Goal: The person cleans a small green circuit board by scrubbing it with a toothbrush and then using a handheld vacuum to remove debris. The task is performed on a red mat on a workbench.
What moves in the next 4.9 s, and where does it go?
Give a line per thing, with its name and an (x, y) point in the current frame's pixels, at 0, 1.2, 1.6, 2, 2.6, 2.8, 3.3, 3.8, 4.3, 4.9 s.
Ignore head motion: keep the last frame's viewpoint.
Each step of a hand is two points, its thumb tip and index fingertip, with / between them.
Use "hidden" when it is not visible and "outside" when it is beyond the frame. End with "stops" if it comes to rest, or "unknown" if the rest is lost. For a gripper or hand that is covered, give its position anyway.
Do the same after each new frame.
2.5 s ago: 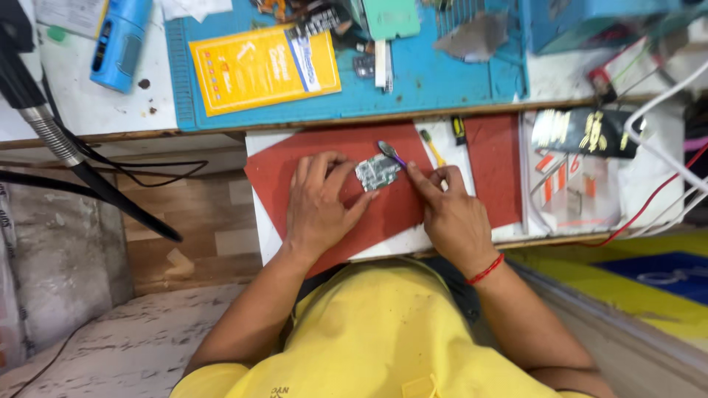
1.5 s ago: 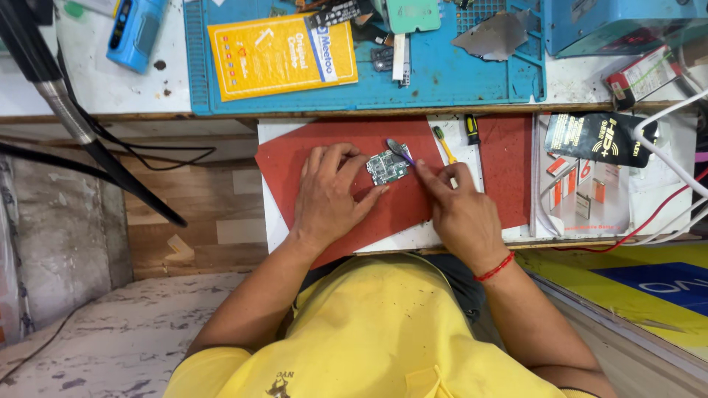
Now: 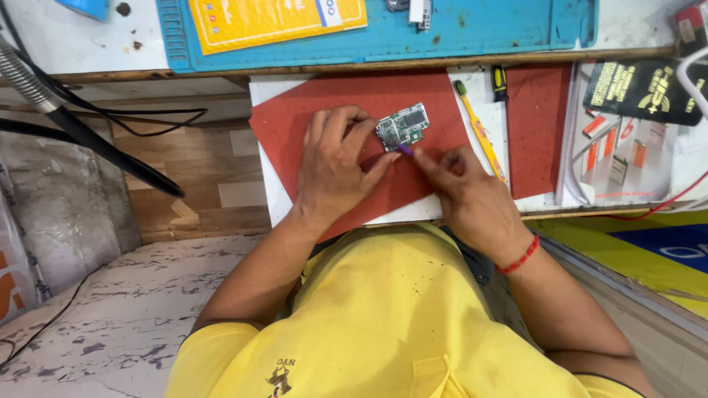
purple toothbrush: (414, 155) (420, 162) (422, 140) (423, 138) (417, 147) (417, 145) (422, 137) (440, 124) (419, 136) (441, 151)
right hand: (451, 181)/(424, 142) (452, 191)/(430, 150) (450, 182)/(425, 143) (451, 178)/(426, 136) (454, 180)/(428, 134) (452, 179)/(428, 137) (459, 172)/(433, 126) (460, 167)/(438, 127) (445, 174)/(419, 139) (463, 183)/(442, 142)

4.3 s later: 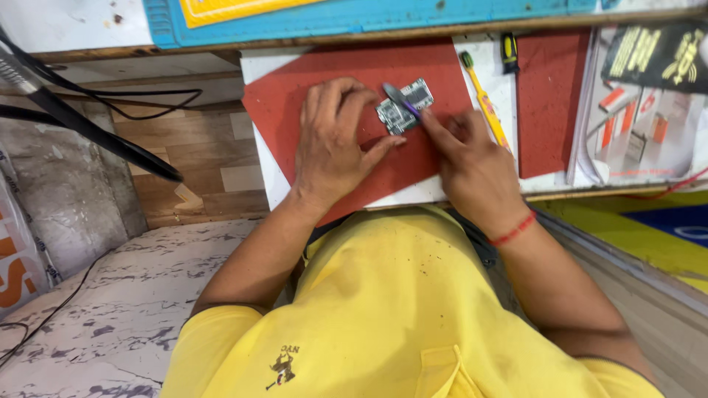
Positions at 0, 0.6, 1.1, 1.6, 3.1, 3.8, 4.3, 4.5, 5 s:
purple toothbrush: (419, 115) (442, 130) (429, 101) (439, 105) (433, 117) (441, 110) (370, 123) (398, 157) (361, 137)
left hand: (398, 144)/(373, 100) (395, 144)/(369, 101) (398, 144)/(373, 108) (397, 142)/(373, 108) (396, 138)/(377, 100) (392, 139)/(370, 107) (377, 135)/(396, 134) (376, 165)/(389, 186) (357, 167)/(363, 136)
right hand: (447, 155)/(419, 118) (466, 164)/(444, 121) (454, 146)/(431, 101) (461, 151)/(441, 105) (459, 160)/(435, 117) (463, 159)/(437, 110) (390, 180)/(400, 135) (407, 150)/(410, 113) (425, 120)/(411, 83)

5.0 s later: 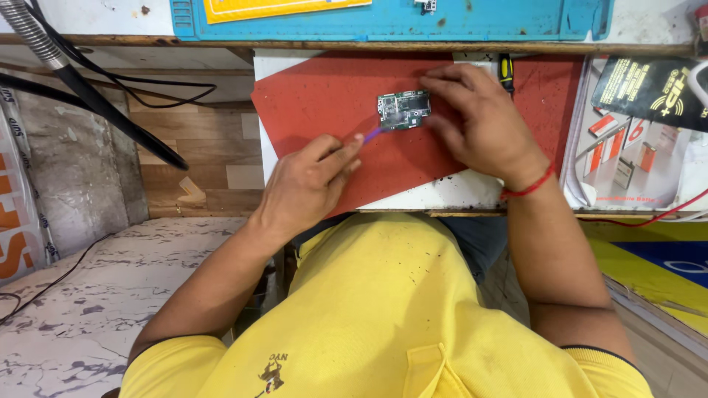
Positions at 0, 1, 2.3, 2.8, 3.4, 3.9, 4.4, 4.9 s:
purple toothbrush: (366, 138) (372, 134) (382, 126) (386, 119) (381, 112) (378, 127) (368, 123) (378, 143)
left hand: (360, 167)/(367, 138) (341, 149)/(367, 126) (357, 145)/(382, 124) (361, 136)/(378, 121) (351, 136)/(374, 115) (343, 155)/(373, 124) (342, 146)/(363, 122) (342, 158)/(370, 133)
right hand: (428, 128)/(418, 91) (424, 118)/(418, 87) (422, 116)/(418, 84) (422, 116)/(419, 86) (419, 119)/(417, 85) (418, 119)/(416, 88) (420, 115)/(416, 84) (419, 112)/(416, 83)

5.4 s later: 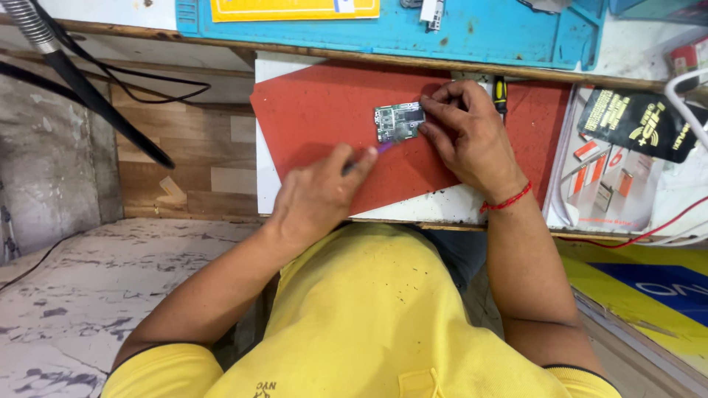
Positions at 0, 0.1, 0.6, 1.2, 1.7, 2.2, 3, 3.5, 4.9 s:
purple toothbrush: (377, 150) (368, 127) (374, 130) (392, 140) (392, 139) (374, 141) (356, 115) (365, 128) (356, 120)
left hand: (341, 160)/(374, 138) (339, 159)/(368, 136) (352, 161)/(377, 139) (357, 156)/(386, 134) (361, 159)/(388, 133) (339, 161)/(365, 137) (332, 147)/(357, 123) (334, 154)/(362, 133) (339, 148)/(357, 126)
right hand: (426, 125)/(425, 97) (426, 122)/(426, 96) (426, 124)/(426, 95) (427, 124)/(422, 96) (427, 121)/(426, 88) (430, 121)/(422, 95) (415, 137)/(410, 97) stops

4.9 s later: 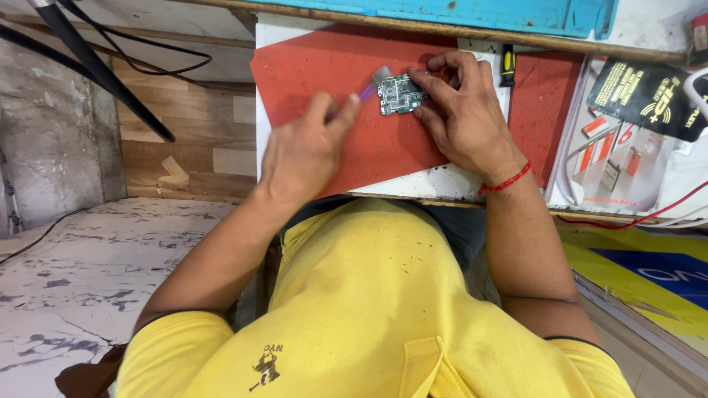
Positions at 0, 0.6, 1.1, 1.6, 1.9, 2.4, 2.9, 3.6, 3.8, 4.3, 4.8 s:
purple toothbrush: (361, 97) (373, 113) (371, 102) (364, 97) (373, 117) (379, 122) (376, 115) (391, 114) (393, 115) (384, 117) (370, 101)
left hand: (342, 126)/(361, 103) (341, 136)/(366, 113) (342, 130)/(369, 108) (340, 129)/(370, 106) (339, 133)/(366, 112) (344, 131)/(375, 112) (335, 133)/(371, 107) (356, 129)/(385, 110) (357, 126)/(387, 108) (349, 131)/(377, 111) (337, 130)/(365, 106)
right hand: (419, 115)/(412, 74) (419, 112)/(414, 71) (418, 113)/(421, 68) (422, 112)/(420, 68) (421, 112)/(419, 70) (422, 111)/(421, 67) (422, 109)/(420, 67) (429, 103)/(423, 67) (429, 102)/(422, 68) (429, 103)/(424, 67) (414, 118)/(413, 70)

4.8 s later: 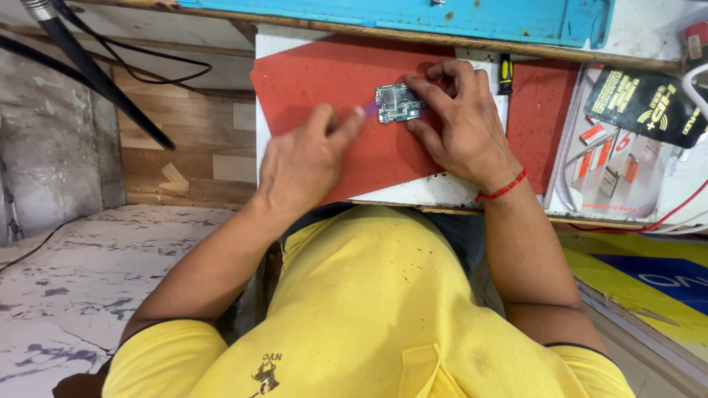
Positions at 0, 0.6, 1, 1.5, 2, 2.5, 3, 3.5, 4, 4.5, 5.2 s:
purple toothbrush: (367, 111) (370, 114) (362, 106) (354, 102) (374, 121) (374, 126) (380, 131) (375, 123) (369, 121) (366, 116) (380, 127)
right hand: (412, 126)/(410, 80) (414, 123)/(409, 83) (415, 120)/(408, 81) (415, 121)/(415, 79) (415, 118)/(415, 82) (417, 114)/(417, 78) (419, 114)/(417, 76) (418, 114)/(416, 78) stops

